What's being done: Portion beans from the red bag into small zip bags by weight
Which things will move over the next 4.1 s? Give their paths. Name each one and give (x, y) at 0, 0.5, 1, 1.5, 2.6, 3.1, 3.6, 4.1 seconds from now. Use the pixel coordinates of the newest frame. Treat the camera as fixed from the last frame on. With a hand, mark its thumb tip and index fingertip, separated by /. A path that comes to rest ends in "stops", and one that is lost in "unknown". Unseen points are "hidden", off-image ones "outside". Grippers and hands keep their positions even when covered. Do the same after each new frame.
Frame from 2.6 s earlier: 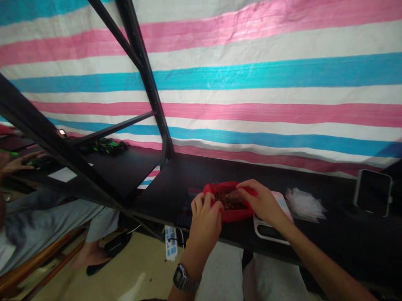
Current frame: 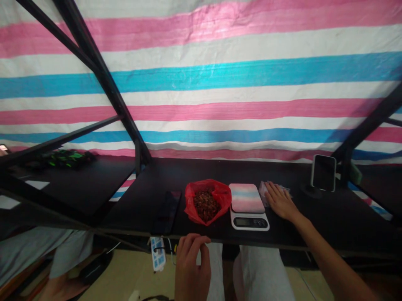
red plastic bag of beans: (207, 202) (207, 202) (207, 202) (209, 203) (211, 206) (205, 188) (203, 177) (207, 178)
right hand: (265, 193)/(263, 185) (267, 225)/(260, 221) (261, 225)/(256, 223) (223, 198)/(220, 191) (208, 168)/(206, 173) (228, 172)/(223, 171) (226, 158)/(222, 156) (230, 161)/(227, 158)

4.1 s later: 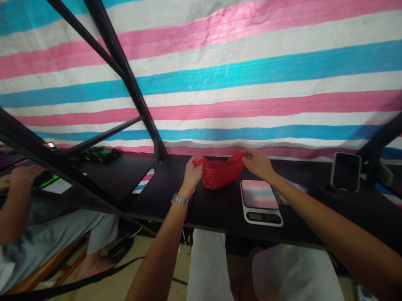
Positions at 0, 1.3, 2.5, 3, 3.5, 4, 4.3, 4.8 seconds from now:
left hand: (203, 162)/(204, 160) (213, 187)/(218, 186) unknown
right hand: (244, 157)/(240, 154) (248, 173)/(247, 172) (247, 174)/(247, 170) (281, 186)/(279, 181) (274, 220)/(267, 219) (285, 203)/(279, 201) (282, 210)/(278, 213) (281, 216)/(277, 217)

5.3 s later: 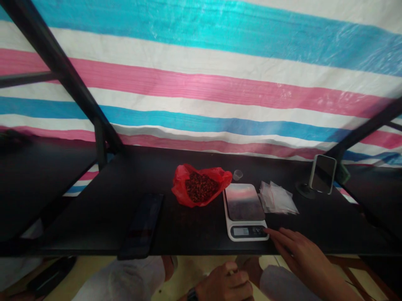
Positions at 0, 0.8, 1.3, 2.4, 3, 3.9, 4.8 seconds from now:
small clear zip bag: hidden hidden hidden (274, 198) (231, 228) (208, 225) (197, 210)
small clear plastic scoop cup: (237, 175) (237, 175) (237, 175) (237, 175) (237, 175) (238, 175) (213, 184)
left hand: (249, 291)/(241, 289) (251, 287)/(242, 290) outside (260, 261)/(253, 231) (246, 240)/(230, 211) (212, 227)/(207, 211) (198, 212)/(195, 198)
right hand: (278, 237)/(263, 229) (279, 244)/(261, 231) (276, 240)/(259, 227) (279, 194)/(275, 184) (231, 223)/(223, 208) (236, 176)/(237, 168) (214, 181)/(210, 183)

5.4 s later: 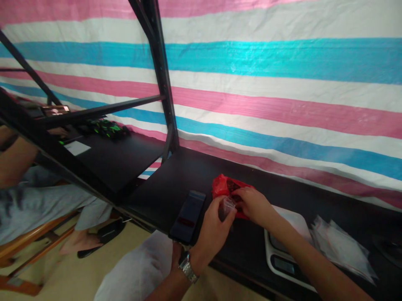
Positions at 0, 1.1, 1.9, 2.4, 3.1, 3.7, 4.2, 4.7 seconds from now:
small clear zip bag: (227, 208) (236, 210) (244, 211) (246, 218) (245, 217) (251, 212) (248, 213) (251, 211)
small clear plastic scoop cup: (237, 199) (246, 195) (254, 204) (250, 212) (247, 209) (265, 205) (262, 203) (267, 206)
left hand: (233, 208)/(230, 199) (239, 212)/(236, 197) (246, 216)/(246, 198) (253, 225)/(249, 205) (255, 222)/(250, 201) (252, 217)/(250, 195) (256, 216)/(245, 192) (260, 219)/(255, 198)
right hand: (239, 202)/(230, 197) (251, 201)/(245, 189) (266, 212)/(247, 197) (269, 220)/(248, 205) (262, 214)/(243, 201) (266, 212)/(253, 195) (261, 206)/(255, 194) (261, 210)/(257, 196)

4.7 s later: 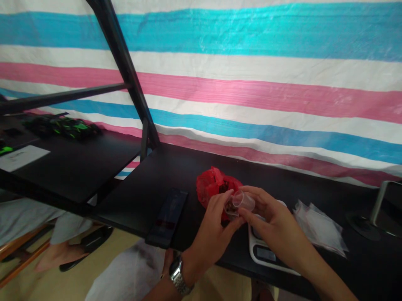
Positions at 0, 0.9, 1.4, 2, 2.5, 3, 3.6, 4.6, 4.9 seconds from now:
small clear zip bag: (231, 207) (210, 204) (206, 197) (212, 198) (220, 199) (212, 199) (208, 206) (214, 204) (213, 204)
small clear plastic scoop cup: (243, 201) hidden hidden (227, 184) (225, 190) (227, 181) hidden (222, 194) (218, 195)
left hand: (240, 214)/(235, 192) (213, 201)/(214, 196) (211, 192)/(211, 189) (214, 198)/(213, 188) (223, 201)/(220, 189) (216, 201)/(211, 188) (216, 206)/(211, 198) (220, 207)/(217, 194) (220, 205)/(217, 192)
right hand: (237, 206)/(235, 191) (237, 193)/(231, 191) (224, 185)/(222, 187) (229, 190)/(222, 179) (234, 193)/(219, 185) (231, 183)/(223, 177) (229, 198)/(221, 197) (227, 196)/(216, 191) (226, 196)/(213, 189)

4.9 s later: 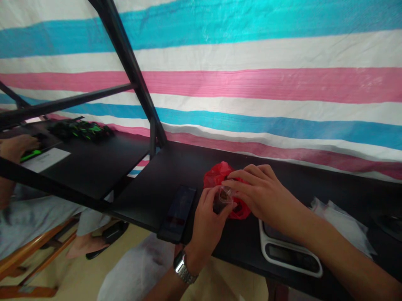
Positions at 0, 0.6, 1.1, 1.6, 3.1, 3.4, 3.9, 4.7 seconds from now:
small clear zip bag: (222, 201) (213, 198) (226, 209) (259, 196) (282, 217) (283, 213) (245, 201) (226, 190)
small clear plastic scoop cup: (227, 191) (233, 185) (233, 184) (233, 183) (233, 183) (233, 183) hidden hidden
left hand: (229, 202)/(226, 189) (222, 198)/(216, 185) (222, 199)/(226, 182) (223, 199)/(226, 178) (232, 217)/(245, 222) (223, 202)/(231, 197) (217, 194)/(218, 195) (214, 200)/(211, 196)
right hand: (235, 193)/(222, 186) (235, 187)/(229, 177) (235, 200)/(233, 201) (268, 192)/(270, 196) (297, 202)/(290, 203) (294, 201)/(292, 203) (238, 182)/(235, 184) (227, 181)/(219, 172)

